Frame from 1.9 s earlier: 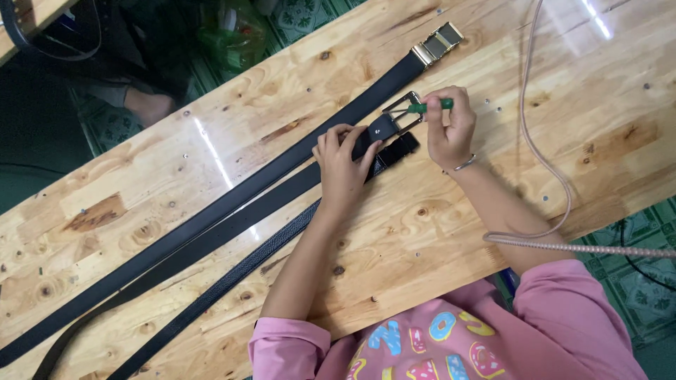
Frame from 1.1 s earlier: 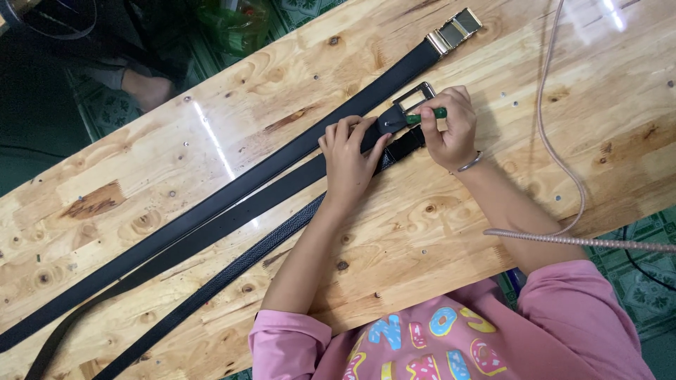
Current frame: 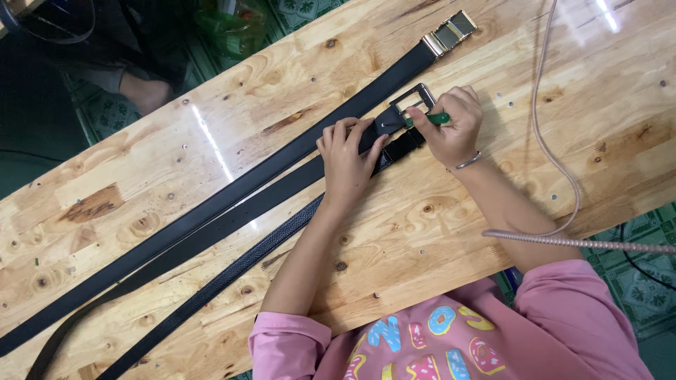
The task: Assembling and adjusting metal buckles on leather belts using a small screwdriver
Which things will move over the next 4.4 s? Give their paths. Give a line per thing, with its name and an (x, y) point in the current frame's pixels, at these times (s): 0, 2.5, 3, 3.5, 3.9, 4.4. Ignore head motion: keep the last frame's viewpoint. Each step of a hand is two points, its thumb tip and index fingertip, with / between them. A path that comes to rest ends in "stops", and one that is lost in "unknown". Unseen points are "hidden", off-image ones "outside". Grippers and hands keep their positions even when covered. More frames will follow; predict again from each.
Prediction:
green-handled screwdriver: (425, 120) (420, 105) (416, 112) (414, 111) (414, 114) (409, 116)
right hand: (410, 108)/(434, 120) (408, 114)/(411, 93) (401, 119)/(407, 109) (395, 117)/(405, 112) (398, 116)/(399, 113) (394, 122)/(404, 99)

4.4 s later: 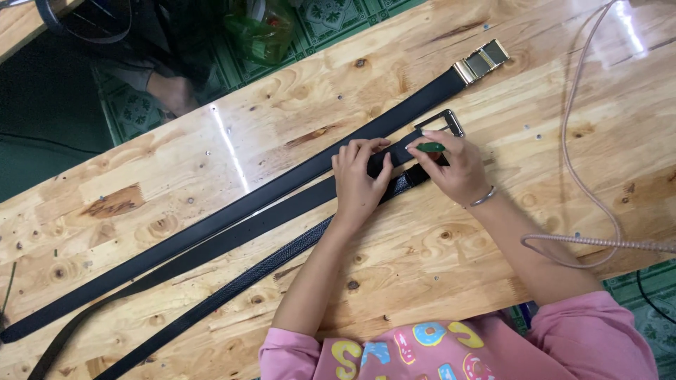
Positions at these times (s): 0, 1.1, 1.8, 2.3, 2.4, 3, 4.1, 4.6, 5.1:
green-handled screwdriver: (427, 147) (428, 144) (461, 125) (458, 125) (453, 127) (453, 129) (450, 137) (437, 145) (418, 169)
textured black belt with black buckle: (259, 270) (259, 270) (272, 272) stops
left hand: (388, 156)/(388, 145) (387, 157)/(389, 145) (424, 187)/(406, 168) (416, 177)/(399, 164) (418, 177)/(399, 164) (418, 178)/(399, 164) (419, 177)/(402, 164) (417, 179)/(401, 166) (417, 183)/(399, 169)
right hand: (411, 151)/(423, 131) (413, 148)/(421, 132) (454, 124)/(466, 105) (454, 121)/(469, 109) (447, 125)/(460, 113) (445, 129)/(464, 107) (435, 140)/(469, 103) (415, 157)/(450, 112) (414, 205)/(411, 147)

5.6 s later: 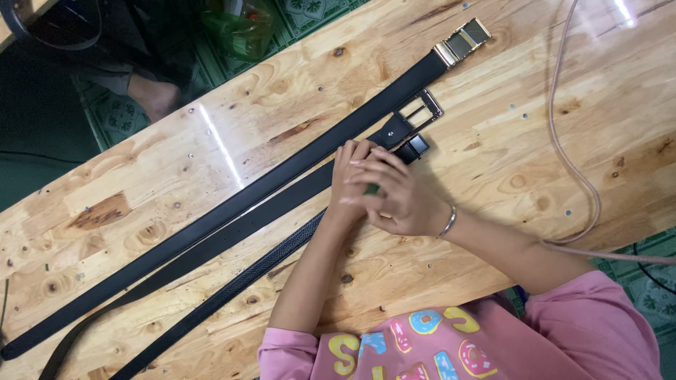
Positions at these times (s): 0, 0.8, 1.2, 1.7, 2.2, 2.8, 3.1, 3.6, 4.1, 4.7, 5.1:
green-handled screwdriver: (373, 188) (427, 123) (450, 114) (458, 106) (463, 103) (461, 102) (439, 115) (427, 120) (427, 116) (421, 122) (410, 129)
textured black belt with black buckle: (259, 267) (260, 266) (260, 266) (259, 266) (245, 277) (243, 279) (237, 283) (235, 289) (238, 284) stops
left hand: (385, 173)/(376, 159) (408, 175)/(390, 152) (391, 165)/(391, 152) (400, 165)/(399, 158) (408, 174)/(404, 160) (402, 173)/(403, 160) (397, 172)/(398, 158) (399, 175)/(384, 155) (401, 174)/(390, 157) (398, 176)/(402, 162) (398, 180)/(401, 166)
right hand: (362, 206)/(340, 201) (420, 127)/(432, 96) (446, 111)/(460, 84) (457, 103)/(471, 76) (469, 93)/(484, 69) (470, 90)/(481, 69) (449, 98)/(447, 89) (433, 107)/(438, 102) (430, 112)/(436, 101) (418, 121)/(425, 111) (405, 131)/(429, 103)

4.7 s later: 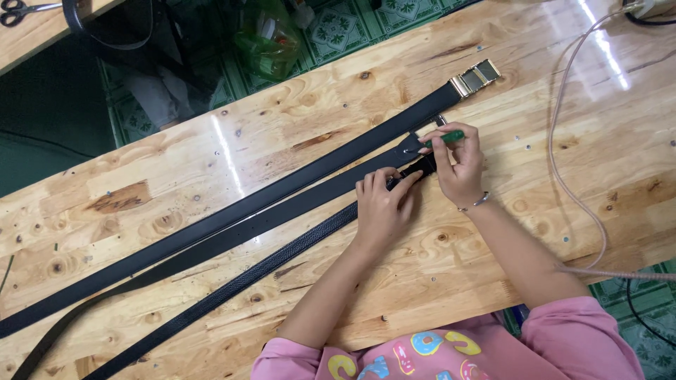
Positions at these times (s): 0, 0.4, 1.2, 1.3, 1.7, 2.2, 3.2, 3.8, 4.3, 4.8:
green-handled screwdriver: (438, 140) (428, 146) (420, 140) (423, 136) (423, 140) (424, 140) (419, 147) (419, 142) (429, 133) (418, 134)
left hand: (413, 188)/(418, 175) (412, 191)/(417, 178) (427, 190)/(395, 159) stops
right hand: (436, 139)/(443, 131) (423, 147)/(447, 124) (422, 133)/(430, 124) (427, 130)/(431, 118) (418, 141)/(429, 125) (428, 137)/(432, 127) (412, 144)/(418, 131) (409, 142)/(416, 124) (424, 137)/(428, 115) (410, 141)/(421, 125)

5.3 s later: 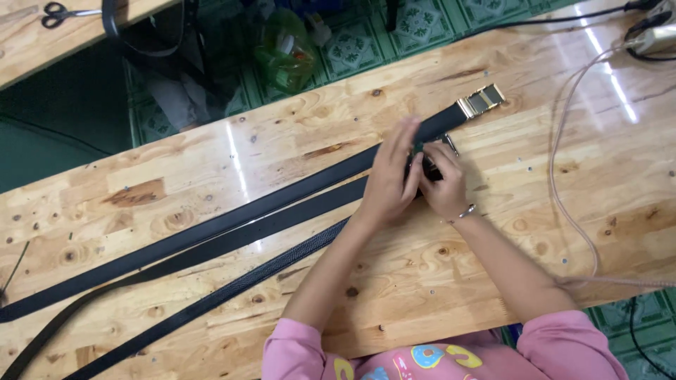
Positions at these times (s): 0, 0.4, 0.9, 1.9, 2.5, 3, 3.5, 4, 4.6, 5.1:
green-handled screwdriver: (416, 152) (433, 151) (427, 157) hidden (418, 154) (427, 157) (429, 158) (419, 154) stops
left hand: (420, 154)/(418, 118) (437, 152)/(443, 132) (424, 161)/(433, 137) (426, 158)/(430, 138) (423, 156)/(422, 130) (428, 156)/(434, 141) (431, 158)/(435, 144) (426, 153)/(427, 136) (432, 158)/(425, 132) (430, 162)/(418, 131)
right hand: (416, 159)/(420, 151) (422, 159)/(424, 156) (419, 159)/(416, 156) (407, 166)/(409, 163) (411, 163)/(412, 165) (416, 164)/(415, 158) (418, 163)/(419, 163) (415, 160)/(417, 162) (418, 160)/(419, 162) (411, 166)/(421, 138)

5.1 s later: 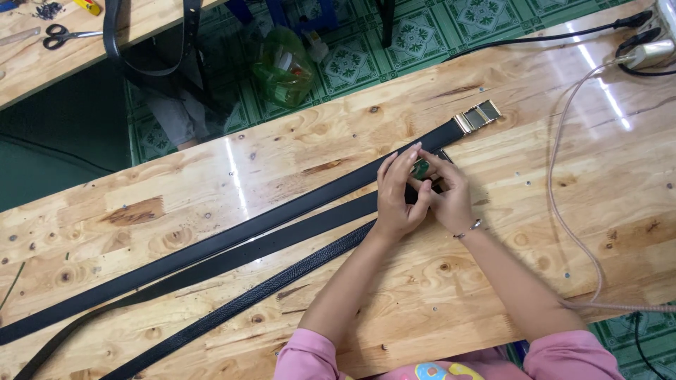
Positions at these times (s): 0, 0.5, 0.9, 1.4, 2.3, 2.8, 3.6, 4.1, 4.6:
green-handled screwdriver: (419, 169) (420, 174) (426, 181) (426, 176) (428, 178) hidden hidden hidden hidden
left hand: (429, 180)/(416, 150) (425, 180)/(426, 152) (423, 180)/(435, 162) (423, 176)/(431, 160) (422, 177)/(428, 160) (426, 175)/(434, 156) (417, 175)/(436, 152) (418, 177)/(437, 151) (412, 176)/(433, 152)
right hand: (409, 182)/(419, 155) (412, 179)/(413, 177) (414, 184)/(415, 175) (414, 179)/(421, 165) (421, 181)/(425, 172) (421, 175)/(423, 170) stops

